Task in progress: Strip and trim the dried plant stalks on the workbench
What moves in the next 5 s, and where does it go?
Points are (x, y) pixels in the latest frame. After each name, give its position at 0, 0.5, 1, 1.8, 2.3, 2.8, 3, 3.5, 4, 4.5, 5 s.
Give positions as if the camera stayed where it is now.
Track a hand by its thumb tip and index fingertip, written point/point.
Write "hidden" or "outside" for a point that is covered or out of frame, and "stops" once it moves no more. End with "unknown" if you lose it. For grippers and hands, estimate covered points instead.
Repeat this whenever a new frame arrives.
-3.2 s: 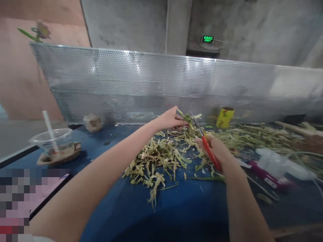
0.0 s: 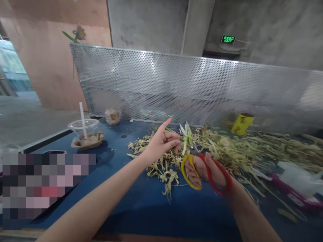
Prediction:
red and yellow handled scissors: hidden (231, 170) (243, 172) (246, 178) (250, 183) (258, 186) (256, 182) (241, 184) (225, 187) (228, 190) (238, 191)
small woven green stalk bundle: (186, 140) (213, 140) (218, 141) (220, 141) (224, 143) (226, 144) (226, 144) (198, 136) (194, 139) (200, 140) (211, 140)
left hand: (180, 142)/(171, 119) (216, 145)/(205, 124) (218, 146)/(210, 129) (216, 153)/(212, 129) (220, 153)/(217, 131) (225, 154)/(220, 131) (224, 156)/(220, 132) (196, 140)/(183, 120) (192, 144)/(179, 124) (196, 146)/(177, 124) (208, 145)/(188, 121)

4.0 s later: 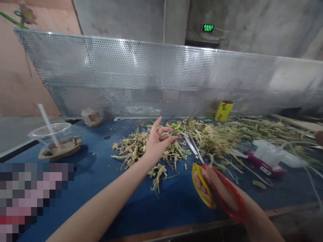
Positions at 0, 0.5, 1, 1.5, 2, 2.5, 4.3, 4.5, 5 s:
red and yellow handled scissors: (207, 173) (210, 175) (218, 174) (230, 167) (202, 151) (176, 138) hidden (203, 159) (203, 159)
small woven green stalk bundle: (177, 132) (183, 131) (193, 130) (202, 130) (160, 136) (150, 146) (150, 150) (153, 152) (156, 153)
left hand: (175, 137)/(162, 118) (179, 138)/(160, 118) (190, 135)/(170, 114) (199, 136)/(181, 116) (165, 141)/(157, 123) (149, 151)/(144, 133) (148, 157)/(139, 133) (149, 159)/(143, 136) (151, 159)/(146, 136)
right hand: (203, 165)/(200, 185) (208, 161)/(204, 188) (216, 160)/(215, 188) (228, 153)/(226, 177) (195, 146)/(198, 162) (154, 146)/(161, 145) unknown

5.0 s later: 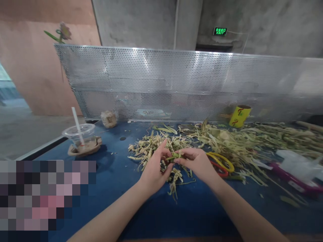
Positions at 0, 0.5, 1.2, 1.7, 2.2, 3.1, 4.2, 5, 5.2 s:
small woven green stalk bundle: (175, 157) (172, 156) (171, 152) (168, 153) (159, 148) (160, 150) (165, 142) (167, 147) (165, 149)
left hand: (170, 162)/(166, 140) (171, 163)/(160, 136) (172, 159)/(148, 135) (174, 161)/(152, 142) (165, 157)/(148, 139) (160, 153)/(137, 133) (165, 152)/(151, 136) (164, 152)/(163, 139) (163, 157)/(164, 140)
right hand: (174, 161)/(172, 156) (175, 157)/(173, 155) (173, 157)/(173, 154) (169, 157)/(170, 154) (159, 152)/(161, 148) (166, 151)/(161, 152) (168, 145)/(167, 144) (168, 151)/(166, 145) (166, 156)/(166, 147)

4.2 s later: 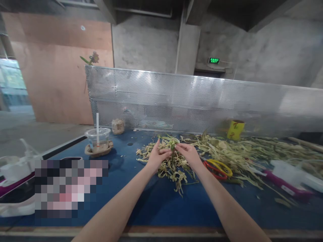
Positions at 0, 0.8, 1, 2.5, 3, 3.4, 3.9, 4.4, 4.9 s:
small woven green stalk bundle: (172, 145) (174, 148) (173, 148) (180, 154) (180, 155) (180, 157) (182, 149) (180, 146) (178, 149)
left hand: (173, 153)/(159, 141) (172, 151)/(170, 143) (173, 154)/(171, 143) (178, 160)/(173, 139) (175, 155)/(177, 140) (177, 161)/(179, 143) (182, 160)/(181, 143) (179, 157)/(166, 137) (181, 158)/(165, 142)
right hand: (175, 147)/(174, 147) (176, 150)/(174, 146) (175, 153)/(174, 147) (185, 152)/(178, 149) (183, 156)/(179, 153) (181, 159)/(176, 154) (183, 152)/(182, 148) (181, 148)/(180, 145) (175, 153)/(174, 148)

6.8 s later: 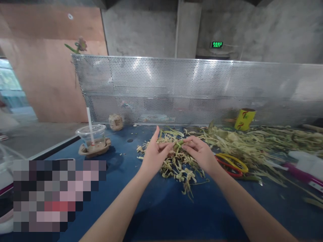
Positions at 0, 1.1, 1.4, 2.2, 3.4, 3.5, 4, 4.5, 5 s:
small woven green stalk bundle: (178, 146) (177, 145) (176, 145) (178, 145) (175, 148) (175, 148) (176, 147) (178, 141) (170, 140)
left hand: (175, 145)/(157, 127) (176, 147)/(158, 133) (178, 151)/(158, 134) (177, 148)/(157, 126) (181, 153)/(162, 130) (181, 153)/(162, 130) (179, 150)/(159, 132) (179, 151)/(165, 131) (168, 141)/(156, 129)
right hand: (181, 147)/(182, 145) (179, 149)/(178, 144) (179, 149)/(181, 150) (182, 147)/(179, 148) (178, 151)/(175, 153) (178, 152)/(175, 155) (179, 152)/(177, 156) (181, 146)/(179, 143) (176, 151)/(176, 148)

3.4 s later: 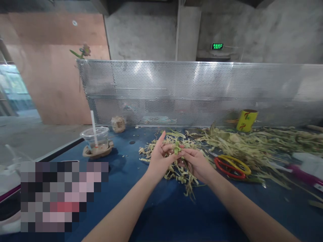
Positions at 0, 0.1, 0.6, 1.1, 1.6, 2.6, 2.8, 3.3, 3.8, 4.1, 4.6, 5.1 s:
small woven green stalk bundle: (177, 149) (176, 149) (177, 149) (180, 142) (171, 141) (186, 134) (215, 130) (197, 134) hidden hidden hidden hidden
pile of short dried stalk trimmings: (176, 165) (176, 165) (176, 165) (176, 165) (176, 165) (176, 165) (176, 165) (173, 154) (169, 153) (171, 152) (162, 147) (165, 149)
left hand: (182, 154)/(164, 132) (183, 154)/(164, 132) (180, 151)/(161, 134) (181, 152)/(167, 132) (169, 143)/(158, 131) (164, 144)/(156, 135) (167, 150)/(165, 140) (172, 160)/(170, 146) (170, 162)/(170, 147) (173, 158)/(174, 146) stops
right hand: (180, 153)/(177, 155) (180, 154)/(177, 156) (181, 154)/(179, 157) (183, 147)/(181, 145) (178, 153)/(178, 150) (191, 142)/(190, 148) (208, 133)/(199, 140) (194, 148)/(196, 155) (193, 148)/(194, 146) (183, 138)/(184, 137) unknown

